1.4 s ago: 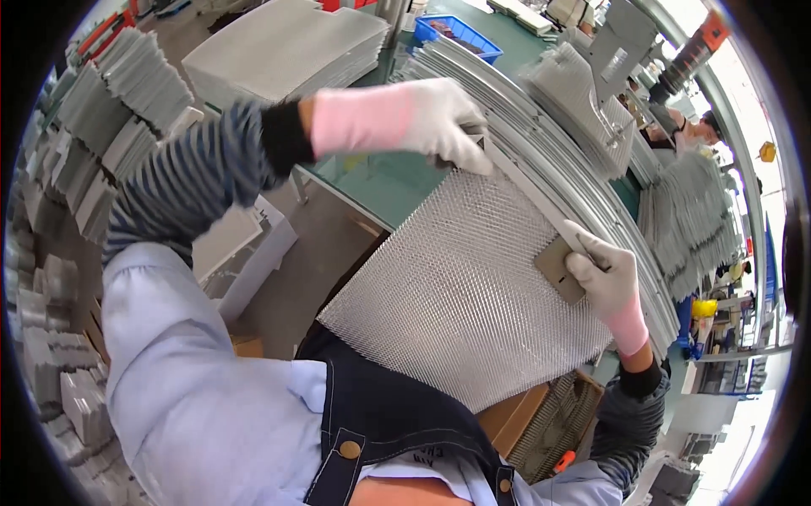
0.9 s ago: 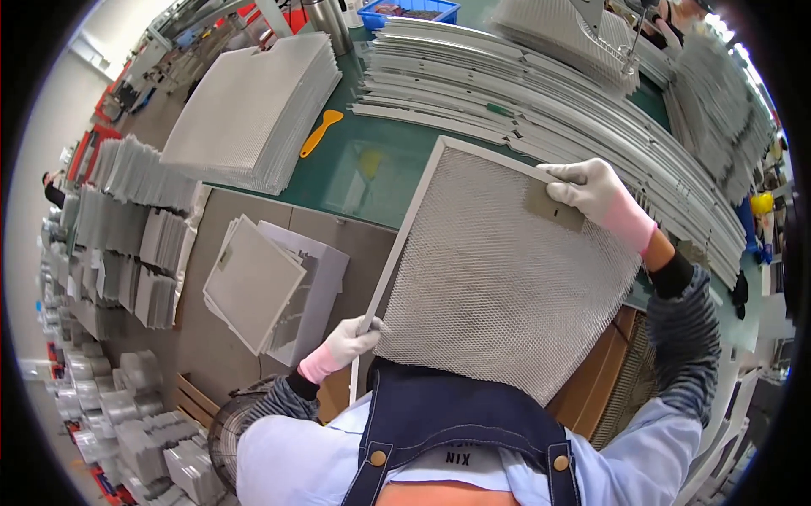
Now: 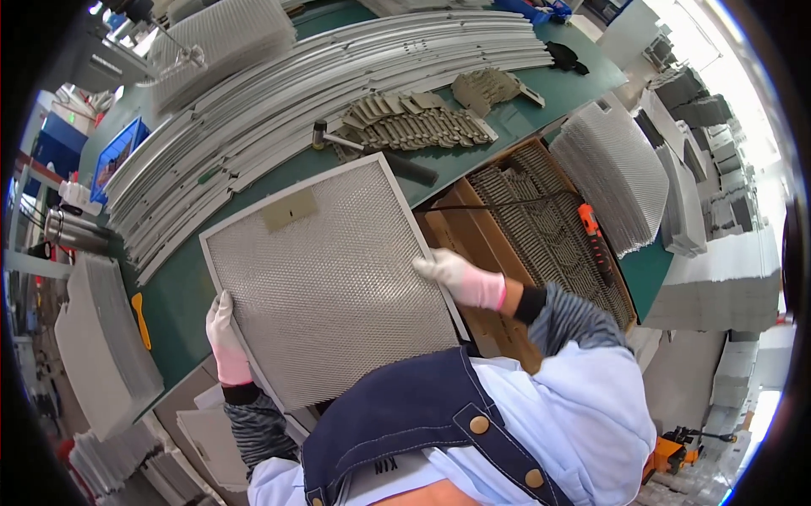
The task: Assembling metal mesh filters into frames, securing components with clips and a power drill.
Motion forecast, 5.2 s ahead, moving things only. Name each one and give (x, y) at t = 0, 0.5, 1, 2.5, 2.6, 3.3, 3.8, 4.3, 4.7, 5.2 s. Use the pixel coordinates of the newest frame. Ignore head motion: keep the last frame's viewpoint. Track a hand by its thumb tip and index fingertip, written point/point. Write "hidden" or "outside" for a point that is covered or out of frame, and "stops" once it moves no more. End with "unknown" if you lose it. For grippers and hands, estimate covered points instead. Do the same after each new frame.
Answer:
metal mesh filter with aluminum frame: (329, 281) (277, 277) (87, 305) (277, 324) (273, 322) (134, 250) (276, 301) (296, 300) (293, 283) (289, 287)
left hand: (224, 290)/(239, 286) (226, 366)/(224, 352) (81, 433)/(79, 407) (244, 223)/(228, 219) (241, 228)/(225, 219) (145, 391)/(141, 384) (205, 216)/(200, 197) (174, 294)/(165, 282) (182, 349)/(139, 312) (174, 294)/(167, 271)
right hand: (416, 263)/(402, 267) (402, 288)/(400, 294) (212, 229)/(213, 225) (307, 182)/(283, 171) (307, 184)/(283, 171) (270, 32)/(264, 27) (290, 290)/(248, 286) (202, 235)/(220, 224) (208, 257)/(213, 245) (266, 281)/(203, 250)

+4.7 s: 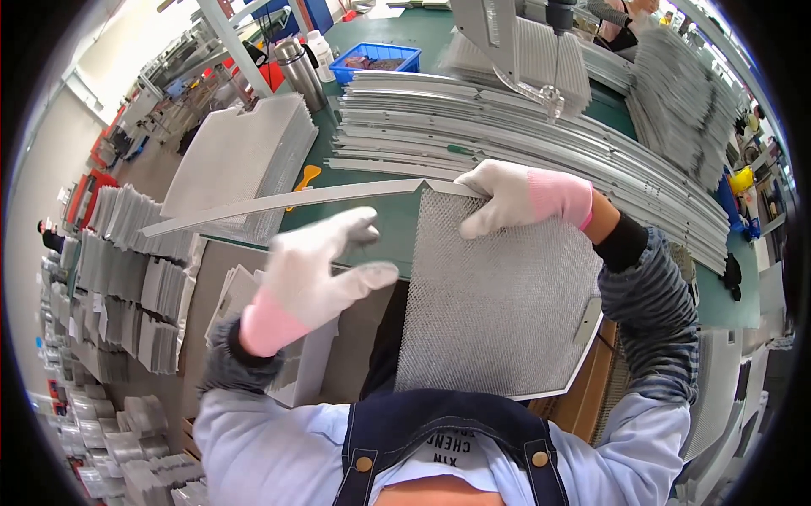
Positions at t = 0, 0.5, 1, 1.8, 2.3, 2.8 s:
metal mesh filter with aluminum frame: (497, 293) (479, 291) (505, 138) (404, 310) (449, 312) (478, 314)
left hand: (390, 257)/(379, 197) (383, 208)/(390, 187) (285, 107)/(280, 91) (314, 260)/(331, 206) (482, 245)/(506, 222) (498, 250)/(500, 238)
right hand: (460, 220)/(458, 212) (467, 271)/(451, 209) (589, 202)/(594, 178) (577, 213)/(550, 178) (612, 191)/(572, 177) (577, 267)/(608, 233)

